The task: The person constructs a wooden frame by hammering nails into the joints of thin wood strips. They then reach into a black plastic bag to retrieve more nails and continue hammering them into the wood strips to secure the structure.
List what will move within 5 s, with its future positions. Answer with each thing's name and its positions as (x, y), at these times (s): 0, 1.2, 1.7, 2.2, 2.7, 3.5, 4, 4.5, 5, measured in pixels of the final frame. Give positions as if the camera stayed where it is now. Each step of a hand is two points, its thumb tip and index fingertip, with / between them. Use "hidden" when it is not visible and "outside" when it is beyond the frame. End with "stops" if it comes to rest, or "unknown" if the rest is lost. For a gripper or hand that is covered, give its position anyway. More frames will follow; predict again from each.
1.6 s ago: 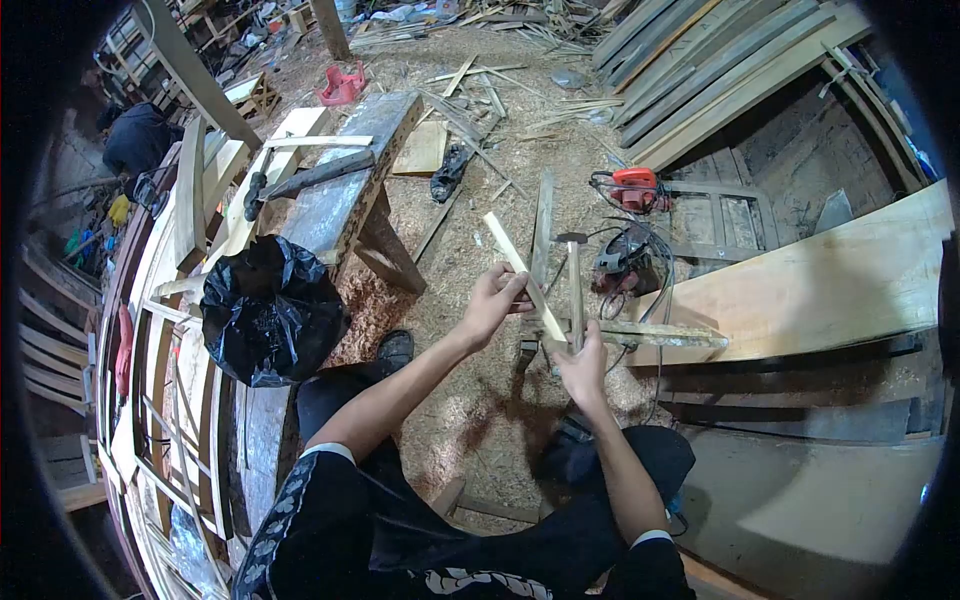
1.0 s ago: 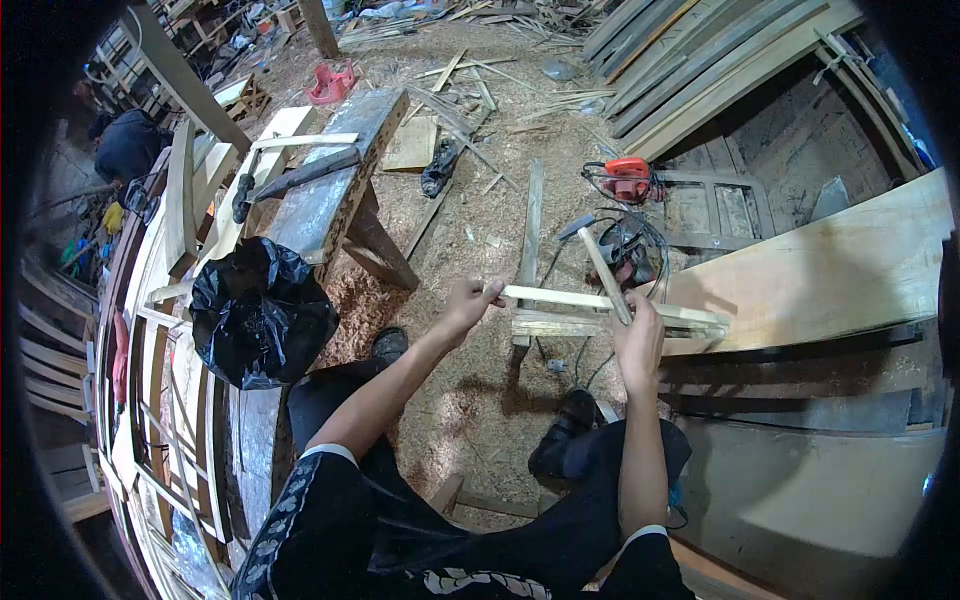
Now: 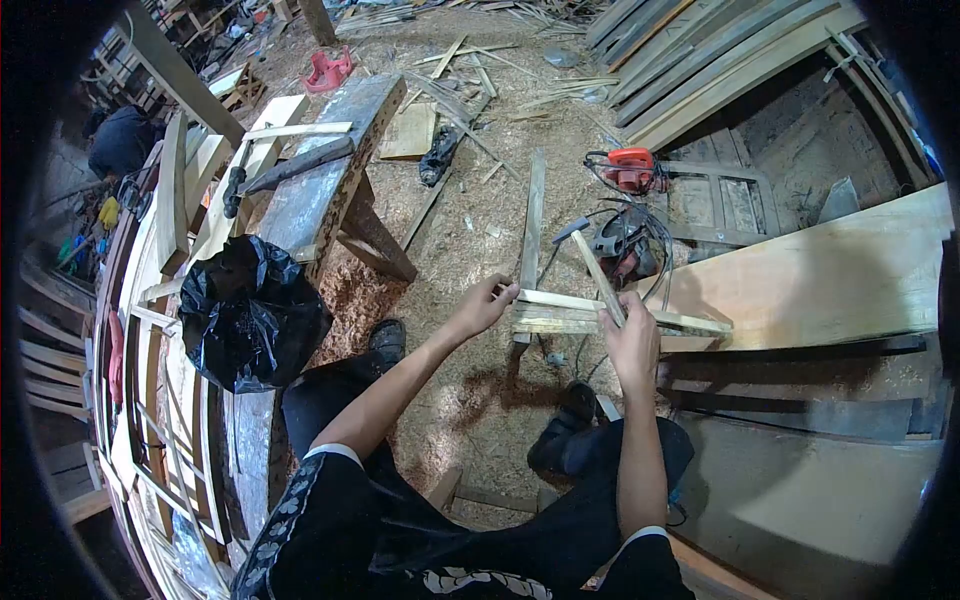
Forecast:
hammer with light wooden handle: (595, 270) (411, 267) (388, 277) (383, 285) (361, 278) (366, 247) (523, 251) (568, 253) (515, 245)
small metal nail: hidden hidden hidden hidden hidden (230, 343) (488, 342) (561, 315) (526, 301)
left hand: (517, 288)/(510, 289) (253, 338)/(241, 320) (245, 351)/(226, 333) (256, 344)/(242, 328) (246, 339)/(237, 331) (227, 352)/(228, 342) (474, 357)/(469, 339) (556, 316)/(553, 304) (520, 302)/(520, 293)
right hand: (606, 311)/(623, 304) (419, 320)/(441, 311) (404, 328)/(422, 321) (403, 332)/(417, 319) (375, 335)/(390, 317) (370, 328)/(391, 314) (514, 334)/(530, 319) (569, 319)/(586, 305) (532, 305)/(544, 292)

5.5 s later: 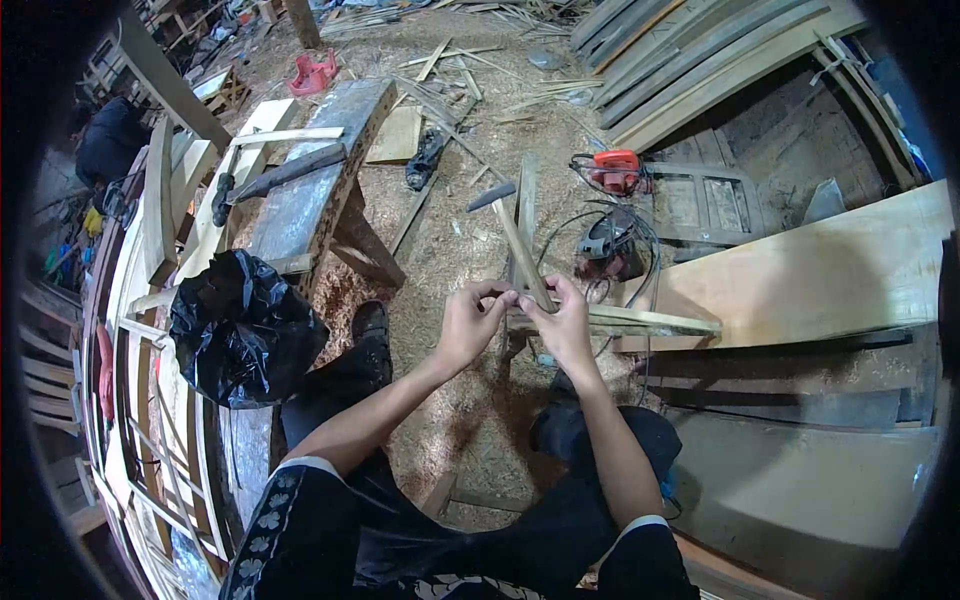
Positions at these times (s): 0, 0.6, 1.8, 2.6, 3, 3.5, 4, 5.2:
hammer with light wooden handle: (516, 243) (553, 271) (553, 253) (548, 258) (553, 267) (534, 267) (533, 266) (542, 272)
left hand: (513, 297)/(510, 293) (505, 302)/(502, 295) (505, 293)/(505, 282) (508, 309)/(509, 280) (506, 322)/(509, 310) (493, 324)/(499, 287) (505, 316)/(509, 292) (513, 306)/(510, 301)
right hand: (523, 297)/(538, 288) (560, 314)/(575, 300) (562, 299)/(579, 284) (572, 298)/(582, 280) (570, 304)/(582, 288) (557, 299)/(568, 283) (566, 299)/(569, 277) (566, 303)/(574, 292)

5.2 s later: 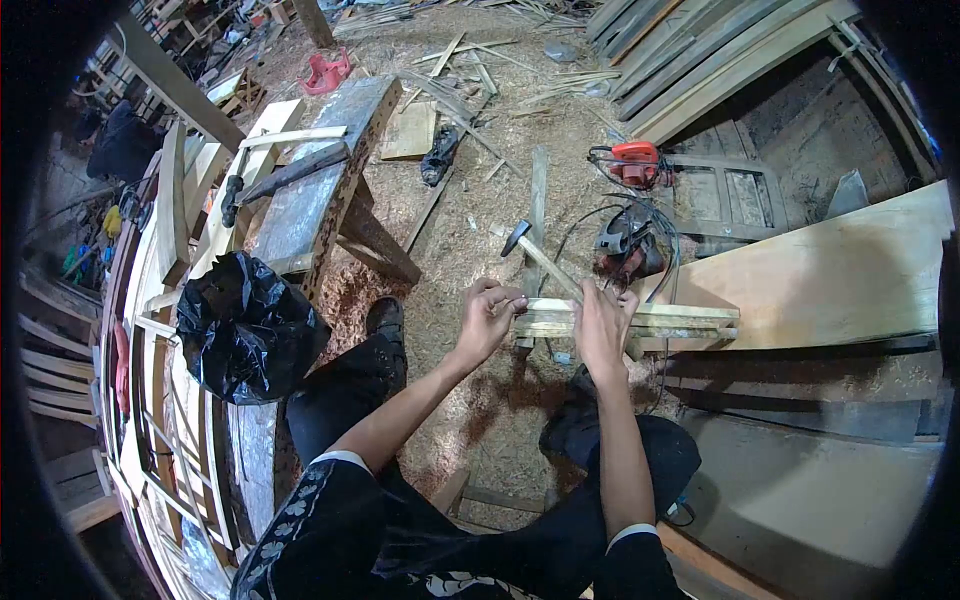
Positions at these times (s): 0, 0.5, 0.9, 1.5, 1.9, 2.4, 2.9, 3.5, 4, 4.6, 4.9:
hammer with light wooden handle: (552, 268) (552, 270) (556, 262) (571, 317) (566, 331) stops
right hand: (577, 301)/(585, 289) (576, 302)/(586, 290) (579, 301)/(591, 290) (585, 359)/(592, 339) (584, 361)/(592, 339) (584, 366)/(591, 346) stops

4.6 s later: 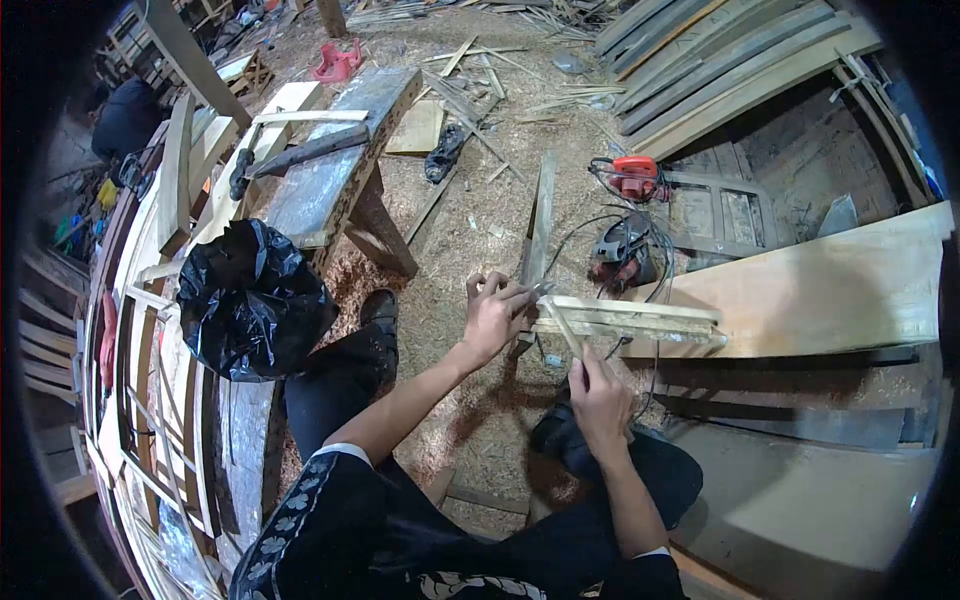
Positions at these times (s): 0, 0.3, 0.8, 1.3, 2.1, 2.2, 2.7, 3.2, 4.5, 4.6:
hammer with light wooden handle: (567, 331) (570, 329) (578, 307) (573, 297) (576, 278) (576, 278) (580, 280) (577, 280) (576, 332) (579, 331)
left hand: (529, 313)/(532, 300) (528, 308)/(530, 296) (524, 296)/(520, 293) (527, 290)/(520, 291) (521, 289)/(514, 295) (523, 286)/(515, 295) (534, 289)/(523, 293) (534, 292)/(522, 263) stops
right hand: (581, 364)/(588, 345) (581, 363)/(592, 344) (587, 341)/(595, 327) (579, 325)/(587, 318) (577, 290)/(591, 283) (578, 291)/(590, 284) (582, 295)/(594, 290) (581, 294)/(592, 291) (583, 355)/(590, 331) (584, 355)/(592, 328)

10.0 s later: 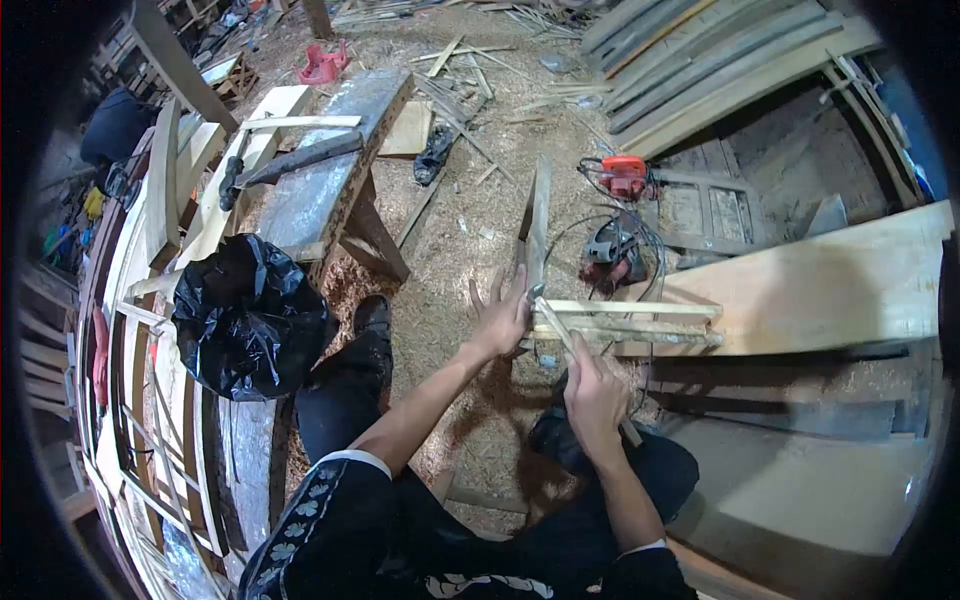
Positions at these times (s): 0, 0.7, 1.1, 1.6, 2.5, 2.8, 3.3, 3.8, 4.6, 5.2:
hammer with light wooden handle: (566, 337) (565, 338) (574, 323) (572, 324) (594, 293) (575, 295) (568, 297) (569, 297) (567, 300) (576, 297)
right hand: (574, 357)/(578, 330) (575, 360)/(581, 330) (579, 354)/(585, 323) (578, 353)/(584, 323) (593, 311)/(604, 293) (573, 303)/(587, 287) (565, 304)/(578, 290) (567, 304)/(579, 290) (562, 305)/(575, 291) (576, 316)/(585, 304)

